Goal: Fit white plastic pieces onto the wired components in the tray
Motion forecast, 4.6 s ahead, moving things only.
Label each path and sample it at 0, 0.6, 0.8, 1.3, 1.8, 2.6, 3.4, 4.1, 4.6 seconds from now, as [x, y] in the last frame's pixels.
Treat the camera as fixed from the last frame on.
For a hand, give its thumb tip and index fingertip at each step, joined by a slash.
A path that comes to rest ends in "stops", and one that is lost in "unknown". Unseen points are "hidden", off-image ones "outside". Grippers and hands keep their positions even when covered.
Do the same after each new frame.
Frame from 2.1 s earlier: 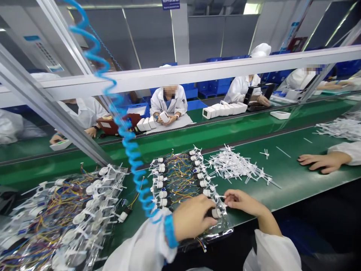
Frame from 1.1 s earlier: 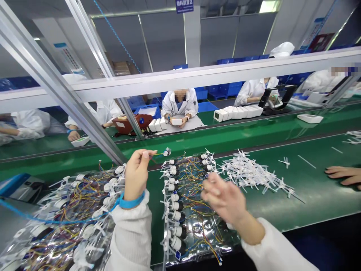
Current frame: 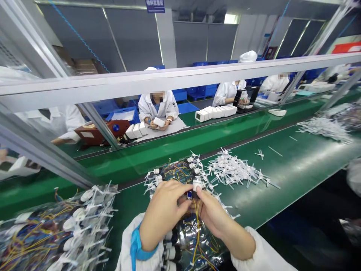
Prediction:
black and white wired pump: [197, 187] [195, 199] [195, 198] [199, 187] [196, 185] [196, 188] [195, 191] [189, 202] [232, 177]
left hand: [189, 200]/[195, 189] [194, 200]/[199, 196] [197, 200]/[198, 197] [194, 221]/[193, 217] [190, 241]/[196, 237] [185, 248]/[186, 242] [187, 228]/[191, 221] [197, 216]/[202, 191] [184, 208]/[188, 191]
right hand: [196, 186]/[189, 191] [195, 191]/[187, 194] [197, 193]/[187, 197] [203, 184]/[194, 186] [200, 183]/[190, 184] [199, 187]/[191, 191] [195, 189]/[190, 194] [192, 202]/[188, 214] [228, 173]/[227, 175]

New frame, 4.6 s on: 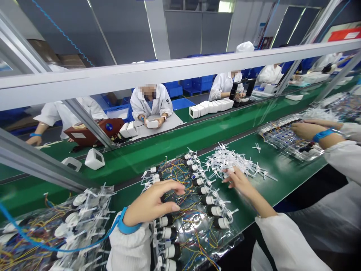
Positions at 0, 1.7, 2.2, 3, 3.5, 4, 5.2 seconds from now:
black and white wired pump: [230, 172] [221, 165] [194, 167] [180, 167] [181, 166] [181, 167] [182, 170]
white plastic tube connector: hidden hidden [188, 164] [172, 167] [173, 166] [174, 167] [175, 170]
left hand: [181, 208]/[185, 190] [169, 199]/[174, 185] [196, 179]/[187, 162] [170, 166]/[174, 165] [174, 165]/[176, 165] [174, 166]/[176, 166] [177, 167]/[178, 169]
right hand: [226, 169]/[225, 170] [217, 167]/[217, 167] [194, 170]/[193, 164] [178, 169]/[177, 174] [180, 170]/[179, 174] [180, 171]/[179, 175] [175, 176]/[179, 178]

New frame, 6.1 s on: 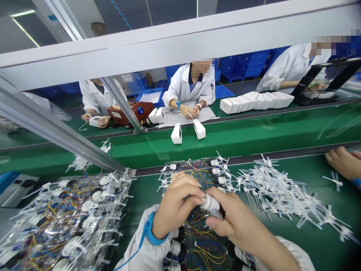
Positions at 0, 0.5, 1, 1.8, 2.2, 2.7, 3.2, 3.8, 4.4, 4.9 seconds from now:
black and white wired pump: [212, 203] [212, 204] [209, 200] [204, 196] [205, 192] [207, 189] [209, 188] [208, 191] [207, 198] [208, 194]
white plastic tube connector: [202, 199] hidden hidden [187, 178] [190, 181] [196, 181] [197, 179] [200, 187] [200, 194] [200, 189]
left hand: [205, 199]/[204, 199] [206, 198]/[207, 201] [207, 206]/[211, 204] [183, 172]/[175, 164] [187, 184]/[189, 189] [197, 189]/[200, 193] [196, 188]/[200, 193] [200, 192]/[203, 198] [204, 201]/[205, 204] [202, 198]/[204, 199]
right hand: [203, 218]/[203, 207] [201, 215]/[205, 206] [201, 209]/[206, 209] [202, 207]/[195, 195] [201, 202]/[199, 194] [203, 199]/[203, 195] [205, 199]/[204, 195] [202, 203]/[203, 198] [203, 210]/[205, 210] [204, 205]/[205, 204]

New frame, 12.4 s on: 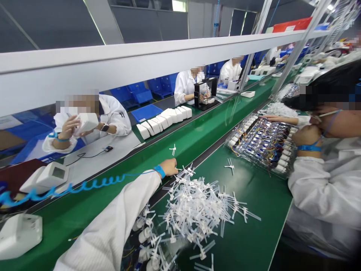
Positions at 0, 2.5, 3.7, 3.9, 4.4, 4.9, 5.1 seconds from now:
left hand: [179, 169]/[177, 167] [188, 188]/[190, 174] unknown
right hand: [301, 128]/[308, 128] outside outside unknown

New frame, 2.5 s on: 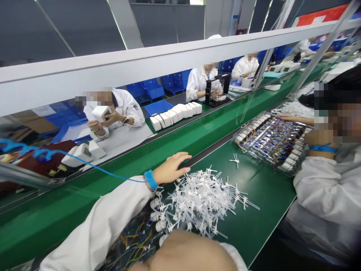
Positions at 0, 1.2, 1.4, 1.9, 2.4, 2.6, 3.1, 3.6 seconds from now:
clear tray of wired pumps: [138, 237] [138, 237] [138, 237] [138, 237] [138, 237] [138, 237] [149, 265] [145, 267]
left hand: [192, 172]/[195, 161] outside outside outside outside outside outside outside
right hand: outside/[172, 248] outside outside outside outside outside outside outside

